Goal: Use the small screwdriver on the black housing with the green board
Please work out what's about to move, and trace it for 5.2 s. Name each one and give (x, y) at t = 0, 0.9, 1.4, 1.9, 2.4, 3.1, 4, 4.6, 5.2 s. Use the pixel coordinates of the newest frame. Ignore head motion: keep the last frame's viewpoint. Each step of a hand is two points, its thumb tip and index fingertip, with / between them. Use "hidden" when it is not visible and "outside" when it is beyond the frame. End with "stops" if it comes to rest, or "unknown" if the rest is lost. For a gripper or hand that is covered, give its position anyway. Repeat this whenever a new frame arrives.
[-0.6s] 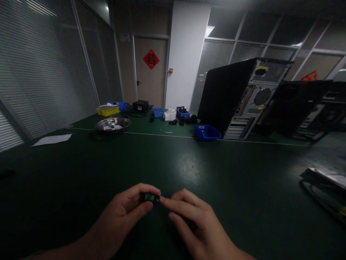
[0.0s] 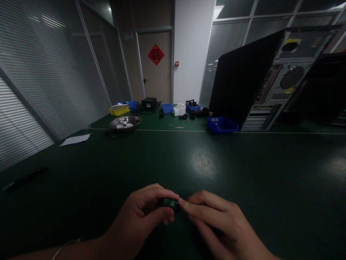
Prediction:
small green-handled screwdriver: hidden (190, 221) (195, 217) (191, 212) (193, 214) (194, 215) (197, 214) (199, 209) (199, 208)
small black housing: (170, 204) (172, 197) (173, 208) (171, 205) (173, 208) (170, 209) (171, 207) (170, 209) hidden
small green circuit board: (170, 203) (171, 195) (175, 207) (171, 203) (170, 204) (169, 207) (169, 204) (177, 215) (187, 229)
left hand: (176, 213)/(181, 202) (170, 190)/(179, 191) (181, 226)/(177, 199) (177, 213)/(181, 203) (177, 212)/(179, 202) (176, 214)/(179, 206) (170, 206)/(172, 199) (169, 203)/(171, 201) (179, 234)/(194, 230)
right hand: (194, 217)/(172, 210) (196, 231)/(173, 209) (196, 225)/(180, 208) (197, 219)/(177, 213) (197, 221)/(181, 216) (197, 221)/(182, 216) (192, 222)/(181, 212) (196, 211)/(186, 209) (196, 210)/(187, 210)

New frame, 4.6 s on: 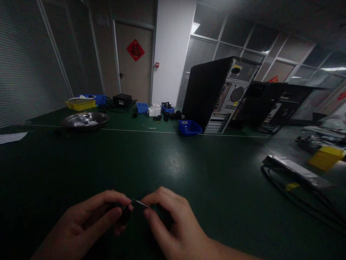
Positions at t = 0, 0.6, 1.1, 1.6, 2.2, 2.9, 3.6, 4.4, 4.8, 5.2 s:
small green-handled screwdriver: (151, 209) (151, 208) (145, 226) (150, 215) hidden hidden hidden hidden (149, 210) (147, 211)
small black housing: (123, 214) hidden hidden (131, 215) (129, 225) (127, 226) (124, 228) (125, 209) (122, 206) (116, 203)
small green circuit board: (130, 220) (138, 232) (139, 229) (140, 226) (133, 223) (132, 225) hidden hidden hidden (113, 203)
left hand: (122, 208)/(127, 206) (129, 239)/(145, 231) outside/(135, 227) (129, 230)/(140, 204) (133, 253)/(140, 212) (133, 258)/(137, 216) (133, 228)/(137, 221) (125, 207)/(137, 196) (123, 198)/(133, 191) (127, 206)/(130, 197)
right hand: (148, 212)/(139, 211) (149, 210)/(139, 212) (150, 245)/(139, 234) (145, 231)/(143, 226) (139, 233)/(149, 235) (138, 235)/(147, 238) (132, 240)/(141, 245) (139, 224)/(143, 230) (142, 221)/(136, 218) (139, 221)/(130, 217)

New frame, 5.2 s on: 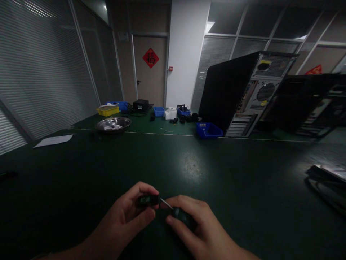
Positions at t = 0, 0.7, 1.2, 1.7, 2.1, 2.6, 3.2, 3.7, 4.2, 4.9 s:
small green-handled screwdriver: (176, 212) (172, 213) (173, 218) (177, 212) (173, 222) (173, 211) (174, 212) hidden hidden (169, 229)
small black housing: (148, 201) (147, 205) (154, 212) (152, 201) (153, 201) (154, 220) (158, 213) (151, 202) (154, 206) (157, 226)
small green circuit board: (145, 200) (149, 204) (150, 208) (154, 214) (157, 218) (162, 225) (157, 212) (152, 201) (151, 204) (159, 229)
left hand: (158, 204)/(158, 197) (158, 212)/(161, 205) (159, 211)/(163, 210) (157, 206)/(160, 193) (157, 211)/(158, 192) (160, 228)/(171, 201) (161, 220)/(170, 214) (154, 205)/(162, 199) (155, 206)/(162, 202) (159, 224)/(168, 218)
right hand: (168, 221)/(161, 216) (172, 219)/(159, 211) (170, 225)/(158, 215) (172, 221)/(160, 209) (168, 231)/(156, 220) (172, 222)/(157, 208) (171, 222)/(161, 205) (174, 220)/(158, 210) (172, 220)/(157, 209) (165, 249)/(155, 223)

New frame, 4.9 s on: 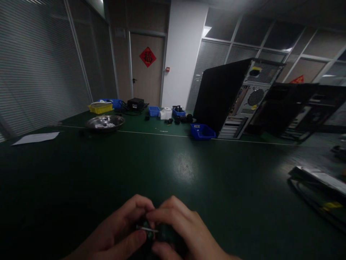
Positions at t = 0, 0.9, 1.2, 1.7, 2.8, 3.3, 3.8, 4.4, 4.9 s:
small green-handled screwdriver: (159, 233) (159, 229) (167, 218) (177, 210) (177, 230) (175, 228) (174, 211) (166, 205) (163, 208)
small black housing: (146, 230) (145, 231) (148, 223) (146, 210) (151, 222) (149, 219) (146, 216) (142, 207) (141, 198)
small green circuit board: (148, 233) (153, 234) (156, 240) (162, 252) (155, 224) (155, 221) (146, 214) (141, 207) (140, 197)
left hand: (148, 228)/(158, 221) outside/(155, 213) (154, 242)/(155, 216) (150, 220)/(153, 198) (153, 238)/(159, 209) (155, 236)/(163, 203) (149, 215)/(159, 202) (142, 204)/(154, 197) (144, 203)/(151, 193)
right hand: (154, 254)/(144, 227) (159, 245)/(152, 233) (166, 229)/(161, 224) (167, 217)/(167, 219) (157, 236)/(157, 221) (153, 236)/(156, 227) (158, 217)/(157, 210) (161, 209)/(153, 205) (162, 214)/(148, 206)

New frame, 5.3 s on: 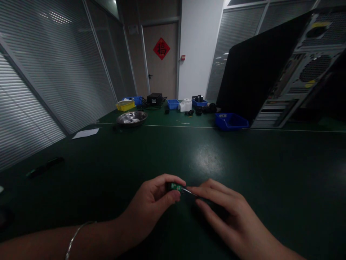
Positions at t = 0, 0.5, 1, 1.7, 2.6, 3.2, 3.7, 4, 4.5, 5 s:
small green-handled screwdriver: (199, 198) (200, 198) (200, 199) (202, 204) (222, 175) hidden hidden hidden (206, 194) (205, 194)
small black housing: (174, 188) (176, 189) (177, 190) (182, 190) (179, 191) (179, 191) (179, 192) (180, 193) (179, 195) (177, 210)
small green circuit board: (175, 187) (176, 187) (177, 190) hidden (180, 188) (179, 190) (178, 189) (179, 189) (176, 189) (187, 195)
left hand: (182, 193)/(186, 186) (183, 190)/(188, 187) (186, 197)/(189, 188) (179, 185)/(186, 183) (183, 192)/(186, 183) (186, 197)/(185, 189) (186, 195)/(186, 190) (187, 195)/(184, 189) (182, 193)/(186, 191) (186, 215)/(197, 209)
right hand: (198, 202)/(182, 193) (199, 203)/(184, 193) (199, 204)/(184, 196) (203, 211)/(187, 197) (220, 178)/(212, 162) (206, 210)/(184, 198) (202, 207)/(182, 199) (203, 208)/(183, 198) (205, 200)/(190, 185) (202, 199)/(190, 190)

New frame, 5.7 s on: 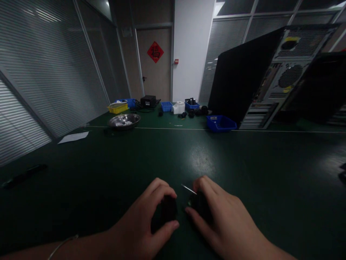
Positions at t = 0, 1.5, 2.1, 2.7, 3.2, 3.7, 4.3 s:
small green-handled screwdriver: (198, 196) (192, 220) (192, 222) (194, 215) (194, 211) (192, 205) (192, 208)
small black housing: (169, 209) (175, 213) (173, 211) (169, 193) (171, 200) (168, 202) (166, 199)
small green circuit board: (190, 204) (178, 212) hidden hidden hidden (169, 201) (168, 199)
left hand: (172, 225)/(179, 205) (182, 238)/(182, 209) (183, 216)/(182, 206) (169, 192)/(175, 185) (171, 199)/(175, 196) (177, 212)/(179, 196) (175, 206)/(179, 199)
right hand: (196, 209)/(193, 200) (186, 224)/(187, 221) (178, 235)/(186, 228) (184, 226)/(187, 223) (185, 222)/(184, 219) (188, 212)/(180, 212) (190, 214)/(181, 217)

